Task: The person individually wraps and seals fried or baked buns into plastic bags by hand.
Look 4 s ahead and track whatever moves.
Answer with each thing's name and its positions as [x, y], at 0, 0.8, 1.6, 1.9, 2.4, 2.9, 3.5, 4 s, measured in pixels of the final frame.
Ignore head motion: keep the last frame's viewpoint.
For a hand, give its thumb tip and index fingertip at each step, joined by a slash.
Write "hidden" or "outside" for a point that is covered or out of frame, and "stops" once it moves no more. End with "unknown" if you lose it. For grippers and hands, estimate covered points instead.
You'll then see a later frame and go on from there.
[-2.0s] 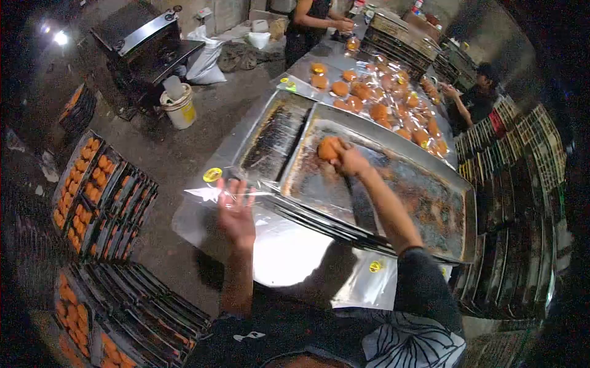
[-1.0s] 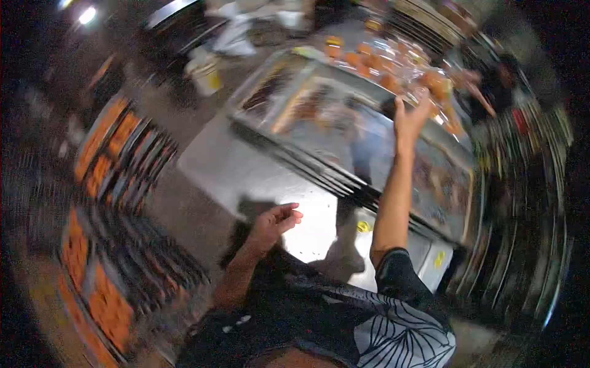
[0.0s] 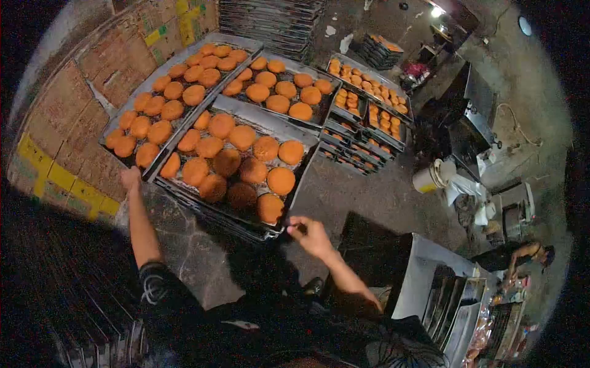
metal baking tray: [177, 97] [166, 210] [397, 267] [402, 267] [410, 262] stops
clear plastic bag with yellow label: hidden hidden hidden hidden hidden [373, 300] [370, 309] [417, 262]
left hand: [138, 165]/[131, 172] [164, 314]/[158, 307] [348, 217]/[347, 215] [381, 191]/[379, 184] [422, 185]/[421, 181] [356, 291]/[354, 294] [358, 312]/[358, 309] [418, 258]/[419, 259]
right hand: [286, 232]/[290, 223] [223, 164]/[225, 169] [410, 330]/[411, 330] [401, 315]/[398, 333] [411, 306]/[403, 323] [367, 309]/[368, 315] [358, 316]/[355, 319] [413, 279]/[417, 275]

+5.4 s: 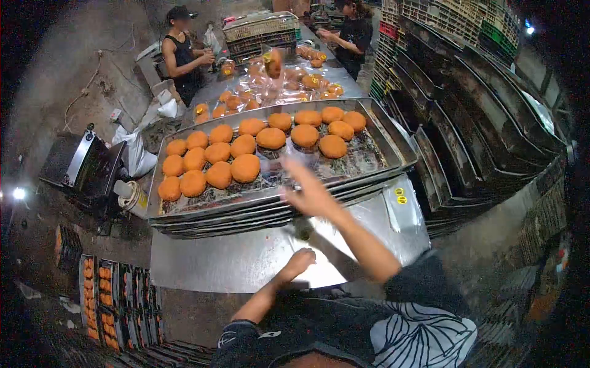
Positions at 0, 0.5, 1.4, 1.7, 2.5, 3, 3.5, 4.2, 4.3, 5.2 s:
round golden bun: [245, 168] [245, 168] [245, 168] [225, 166] [280, 219] [288, 79] hidden hidden hidden hidden
clear plastic bag with yellow label: hidden [333, 255] [213, 230] [155, 241] [272, 206] [294, 78] hidden hidden hidden hidden
round golden bun: [354, 121] [354, 121] [354, 121] [354, 121] [354, 121] [354, 121] [354, 121] [354, 121] [354, 121] [338, 139]
clear plastic bag with yellow label: hidden hidden hidden hidden hidden hidden [330, 238] [317, 250] [317, 244] [221, 222]
left hand: [314, 263]/[315, 257] [330, 258]/[328, 256] [204, 227]/[213, 218] [149, 242]/[155, 229] [267, 219]/[281, 207] [338, 260]/[340, 254] [346, 240]/[348, 238] [326, 260]/[326, 256] [326, 256]/[329, 252] [214, 227]/[217, 213]
right hand: [291, 193]/[294, 173] [332, 257]/[337, 258] [234, 223]/[227, 215] [219, 186]/[218, 166] [292, 236]/[302, 205] [313, 161]/[318, 140] [362, 253]/[361, 252] [328, 261]/[332, 264] [328, 259]/[324, 257] [332, 152]/[337, 137]

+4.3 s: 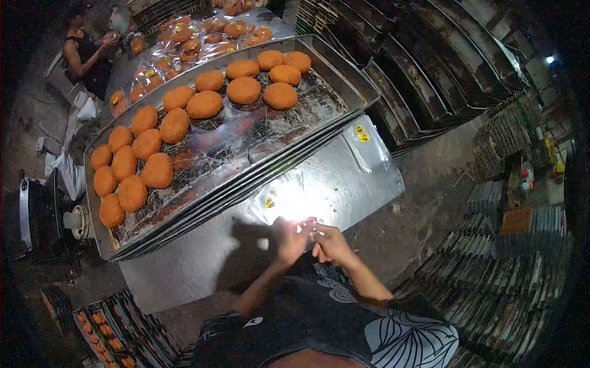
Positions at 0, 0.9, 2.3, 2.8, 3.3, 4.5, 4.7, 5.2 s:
round golden bun: [297, 63] [285, 86] [225, 201] [240, 2] hidden hidden hidden hidden
clear plastic bag with yellow label: [300, 216] [186, 241] [210, 182] [246, 2] hidden hidden hidden hidden
round golden bun: [280, 96] [280, 96] [280, 96] [280, 96] [280, 96] [211, 177] [227, 153] hidden
clear plastic bag with yellow label: hidden hidden hidden [277, 214] [299, 209] [205, 174] [236, 156] hidden
left hand: [315, 228]/[316, 223] [182, 251]/[176, 230] [212, 219]/[223, 191] [295, 229]/[293, 223] [313, 214]/[309, 214] [225, 197]/[226, 172] [283, 201]/[276, 186] [291, 205]/[292, 203]
right hand: [317, 230]/[311, 228] [282, 102]/[284, 85] [241, 232]/[255, 175] [261, 164]/[259, 142] [321, 219]/[321, 218] [241, 206]/[266, 147] [269, 159]/[271, 137] [300, 221]/[294, 215]

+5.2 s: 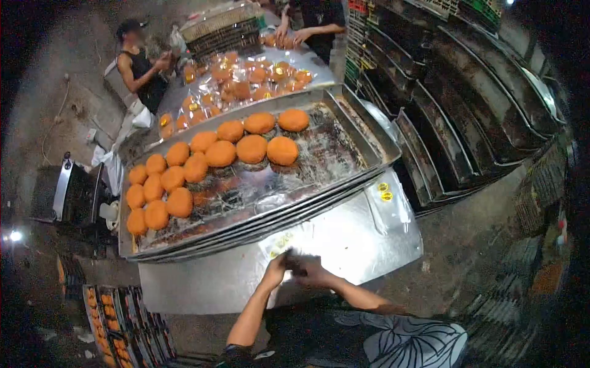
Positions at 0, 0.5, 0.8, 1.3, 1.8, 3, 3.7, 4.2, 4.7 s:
round golden bun: [282, 151] [282, 151] [282, 151] [210, 219] [231, 246] hidden hidden hidden hidden
clear plastic bag with yellow label: [281, 248] [279, 246] [216, 218] [186, 210] [213, 221] hidden hidden hidden hidden
round golden bun: [252, 149] [252, 149] [252, 149] [252, 149] [252, 149] [252, 149] [252, 149] [217, 240] hidden
clear plastic bag with yellow label: hidden hidden hidden hidden hidden [284, 256] [184, 248] [161, 239] hidden
left hand: [291, 257]/[294, 255] [299, 259]/[300, 253] [216, 233]/[216, 214] [181, 225]/[176, 209] [208, 231]/[220, 217] [292, 268]/[294, 266] [174, 252]/[177, 242] [174, 249]/[170, 232] [289, 273]/[287, 267]
right hand: [295, 274]/[293, 267] [303, 248]/[296, 248] [244, 219]/[233, 212] [218, 237]/[204, 214] [233, 260]/[230, 234] [297, 278]/[291, 269] [207, 240]/[205, 214] [204, 275]/[192, 236] [242, 154]/[244, 158]

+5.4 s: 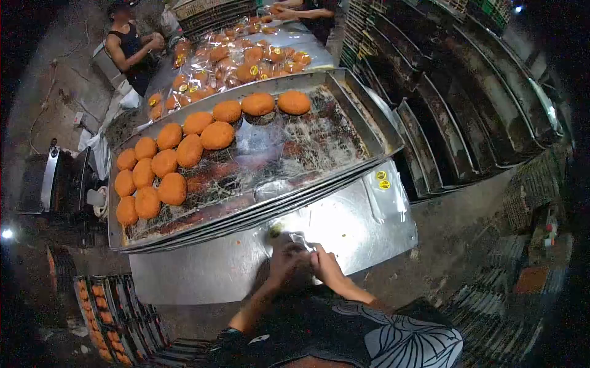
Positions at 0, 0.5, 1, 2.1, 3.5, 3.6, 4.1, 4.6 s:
round golden bun: [294, 103] [294, 103] [211, 235] hidden hidden hidden hidden hidden
clear plastic bag with yellow label: [290, 241] [172, 212] [178, 229] hidden hidden hidden hidden hidden
round golden bun: [257, 104] [257, 104] [257, 104] [257, 104] [216, 228] [214, 217] [255, 46] hidden
clear plastic bag with yellow label: hidden hidden hidden [290, 254] [189, 227] [197, 216] [238, 58] hidden
clear plastic bag with yellow label: hidden hidden hidden hidden hidden hidden [276, 244] [289, 249]
left hand: [309, 252]/[306, 249] [170, 219]/[171, 208] [175, 246]/[168, 225] [296, 259]/[297, 255] [187, 236]/[198, 215] [211, 241]/[225, 229] [292, 265]/[292, 259] [302, 265]/[304, 261]
right hand: [312, 254]/[306, 249] [259, 141]/[260, 117] [228, 244]/[211, 225] [304, 269]/[306, 265] [214, 273]/[233, 210] [224, 257]/[243, 206] [224, 211]/[219, 182] [300, 265]/[304, 261]

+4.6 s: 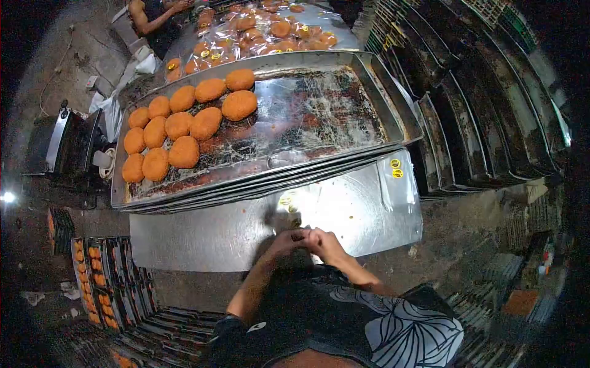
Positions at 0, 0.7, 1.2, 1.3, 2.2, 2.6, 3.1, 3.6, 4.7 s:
round golden bun: [239, 105] [239, 105] [186, 174] [174, 184] [252, 184] hidden hidden hidden hidden
clear plastic bag with yellow label: [295, 224] [233, 157] [146, 192] [155, 189] [262, 185] hidden hidden hidden hidden
round golden bun: [183, 152] [183, 152] [183, 152] [183, 152] [183, 152] [183, 152] [183, 152] [179, 154] [251, 39]
clear plastic bag with yellow label: hidden hidden hidden hidden hidden [294, 216] [308, 218] [146, 210] [254, 37]
left hand: [307, 241]/[309, 237] [213, 197]/[218, 185] [135, 202]/[136, 186] [147, 201]/[143, 182] [282, 228]/[286, 210] [309, 230]/[309, 226] [317, 225]/[314, 221] [130, 211]/[135, 197] [298, 241]/[295, 228]
right hand: [306, 240]/[310, 237] [253, 176]/[227, 163] [195, 182]/[182, 157] [187, 206]/[168, 183] [255, 169]/[263, 150] [275, 197]/[275, 181] [322, 227]/[318, 223] [162, 170]/[164, 147] [250, 149]/[249, 125]

